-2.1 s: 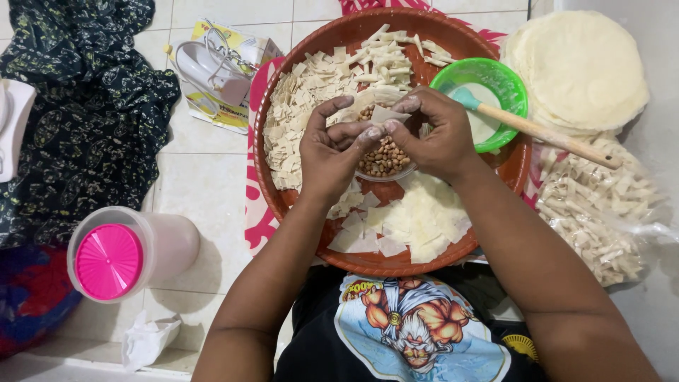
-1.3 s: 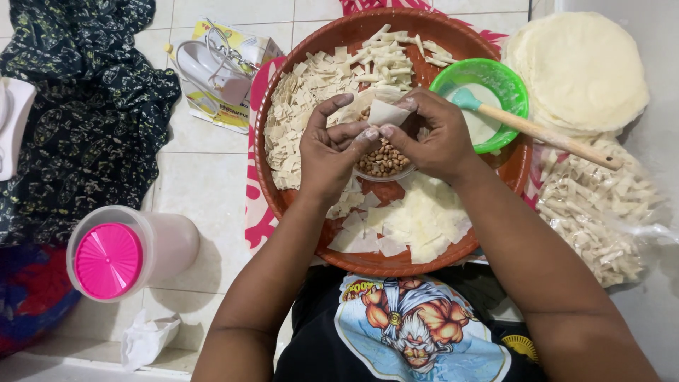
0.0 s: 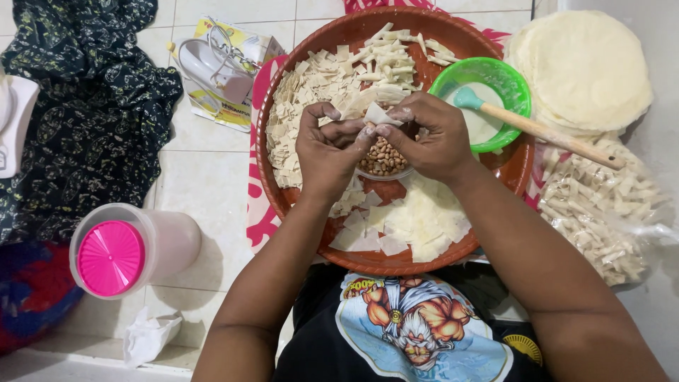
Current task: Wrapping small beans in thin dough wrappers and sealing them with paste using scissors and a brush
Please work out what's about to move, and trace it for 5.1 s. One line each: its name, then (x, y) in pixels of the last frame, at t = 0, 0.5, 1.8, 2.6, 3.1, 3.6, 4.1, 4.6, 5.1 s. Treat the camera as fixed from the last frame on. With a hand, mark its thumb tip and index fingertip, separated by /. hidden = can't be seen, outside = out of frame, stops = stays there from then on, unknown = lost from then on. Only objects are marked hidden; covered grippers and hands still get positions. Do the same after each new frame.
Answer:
small thin dough wrapper: (379, 117) (376, 117) (378, 116) (373, 114) (370, 109) (370, 107) (381, 109) (455, 91) (471, 99)
teal brush with wooden handle: (536, 128) (536, 128) (536, 128) (536, 128) (536, 128) (536, 128) (536, 128) (552, 129) (598, 132)
left hand: (368, 130)/(333, 117) (375, 130)/(337, 118) (374, 128)/(339, 84) (377, 127)/(347, 103) (373, 124)/(359, 117) (373, 124)/(351, 95) (375, 129)/(345, 99) (442, 105)/(431, 69) (462, 108)/(459, 78)
right hand: (382, 126)/(388, 120) (385, 125)/(385, 123) (388, 121)/(387, 121) (390, 125)/(382, 129) (386, 122)/(385, 120) (388, 119)/(386, 118) (500, 171)/(507, 172) (558, 135)/(559, 122) (597, 129)/(603, 128)

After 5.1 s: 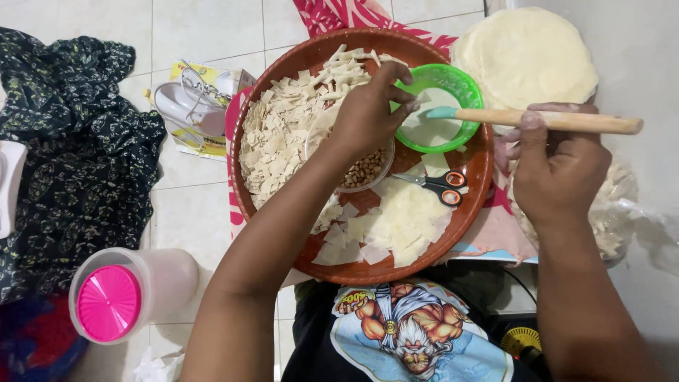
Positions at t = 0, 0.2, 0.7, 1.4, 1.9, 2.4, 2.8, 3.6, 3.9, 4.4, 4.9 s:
small thin dough wrapper: (420, 100) (424, 102) (420, 94) (430, 95) (385, 99) (374, 107) (374, 111) (370, 111) (366, 111) stops
teal brush with wooden handle: (526, 119) (544, 113) (521, 119) (488, 131) stops
left hand: (414, 110)/(405, 82) (415, 118)/(410, 92) (408, 100)/(389, 80) (420, 103)/(410, 89) (375, 105)/(338, 101) (365, 115)/(328, 109) (365, 117)/(329, 111) (365, 123)/(352, 100) (366, 124)/(342, 104) (365, 122)/(343, 106) (360, 120)/(345, 120)
right hand: (531, 115)/(537, 114) (558, 106)/(567, 108) (534, 120)/(532, 115) (464, 182)/(459, 167) (392, 132)/(384, 111) (387, 132)/(377, 110) (381, 138)/(373, 112) (382, 138)/(372, 108) (379, 143)/(369, 111) (377, 148)/(368, 114) (383, 141)/(370, 112)

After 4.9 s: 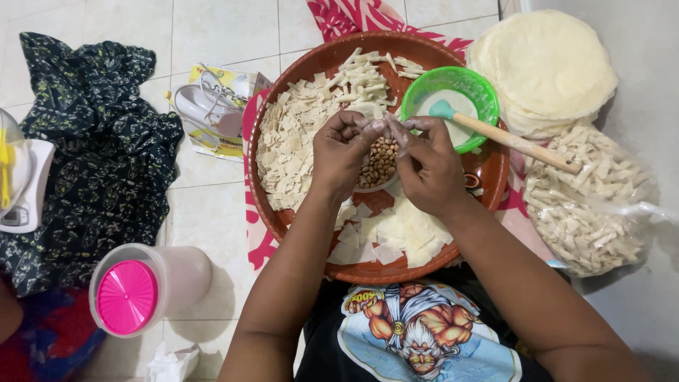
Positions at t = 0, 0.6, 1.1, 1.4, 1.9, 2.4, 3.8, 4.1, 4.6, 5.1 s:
small thin dough wrapper: (382, 120) (378, 118) (389, 121) (391, 82) hidden hidden hidden hidden hidden hidden
left hand: (377, 126)/(362, 125) (379, 129)/(358, 116) (385, 129)/(355, 117) (389, 81)/(369, 67) (373, 105)/(361, 100) (356, 142)/(354, 139) (340, 143)/(334, 143) (336, 143)/(329, 145) (327, 141)/(323, 146) (325, 138)/(323, 145)
right hand: (401, 146)/(389, 119) (405, 150)/(389, 124) (414, 148)/(406, 124) (421, 149)/(416, 121) (427, 140)/(425, 121) (395, 178)/(391, 193) (396, 217)/(381, 210) (387, 229)/(378, 212) (391, 230)/(384, 222) (389, 228)/(387, 223)

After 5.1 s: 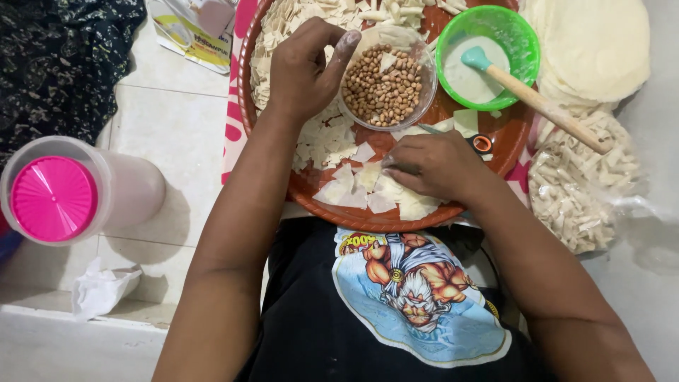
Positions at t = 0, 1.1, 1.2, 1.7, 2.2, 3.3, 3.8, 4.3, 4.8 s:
small thin dough wrapper: hidden hidden hidden hidden hidden hidden (395, 34) outside outside
left hand: (353, 38)/(346, 47) (381, 141)/(387, 139) (370, 154)/(379, 152) (356, 192)/(395, 159) (381, 185)/(408, 158) (384, 127)/(394, 116) (385, 52)/(386, 52) (347, 13)/(339, 6) (351, 20)/(346, 13)
right hand: (394, 168)/(393, 163) (428, 137)/(421, 128) (435, 140)/(429, 129) (459, 180)/(452, 161) (460, 181)/(458, 169) (448, 159)/(445, 144) (423, 48)/(422, 21) (402, 60)/(401, 57) (390, 61)/(393, 45)

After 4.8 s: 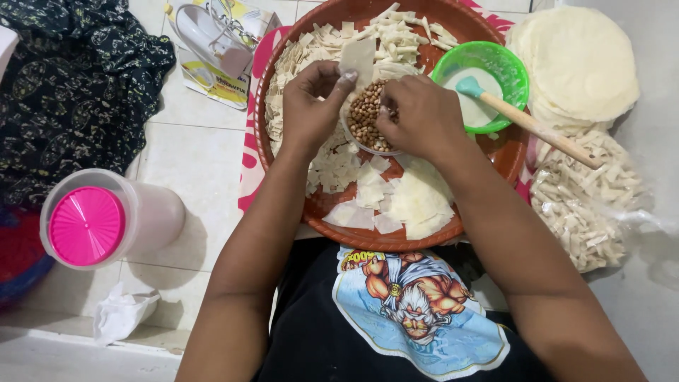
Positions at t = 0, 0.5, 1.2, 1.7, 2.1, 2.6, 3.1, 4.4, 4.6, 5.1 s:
small thin dough wrapper: (358, 63) (365, 73) (361, 68) (363, 71) (361, 76) (370, 83) (377, 80) (390, 81) (385, 80) (392, 89)
left hand: (354, 81)/(350, 76) (356, 86)/(354, 74) (352, 81)/(351, 72) (368, 100)/(351, 79) (364, 98)/(348, 76) (365, 101)/(351, 78) (373, 98)/(360, 81) (371, 103)/(354, 67) (364, 99)/(343, 63) (362, 106)/(342, 69)
right hand: (389, 112)/(391, 99) (391, 91)/(395, 89) (383, 105)/(384, 93) (381, 101)/(383, 93) (378, 106)/(381, 94) (383, 98)/(385, 92) (388, 92)/(394, 87) (392, 95)/(406, 72) (402, 86)/(410, 47) (386, 104)/(397, 53)

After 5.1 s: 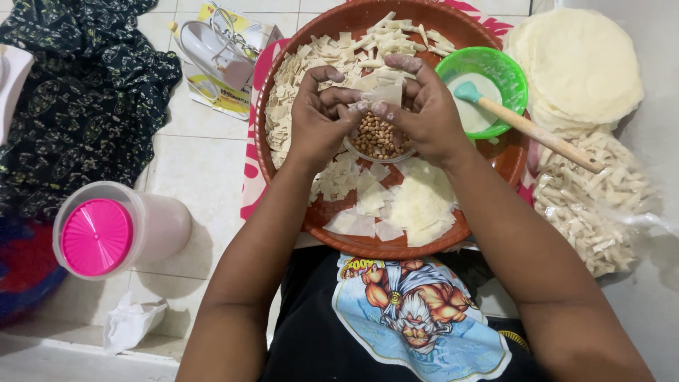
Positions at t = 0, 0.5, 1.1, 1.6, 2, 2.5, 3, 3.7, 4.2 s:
left hand: (358, 114)/(337, 79) (363, 114)/(342, 78) (363, 111)/(336, 75) (360, 110)/(330, 76) (356, 104)/(324, 73) (357, 103)/(324, 75) (358, 106)/(324, 79) stops
right hand: (378, 111)/(388, 62) (380, 110)/(391, 58) (380, 107)/(384, 71) (382, 112)/(375, 90) (384, 111)/(376, 87) (385, 102)/(378, 97) (380, 104)/(375, 92) (377, 107)/(377, 89) (374, 108)/(376, 95)

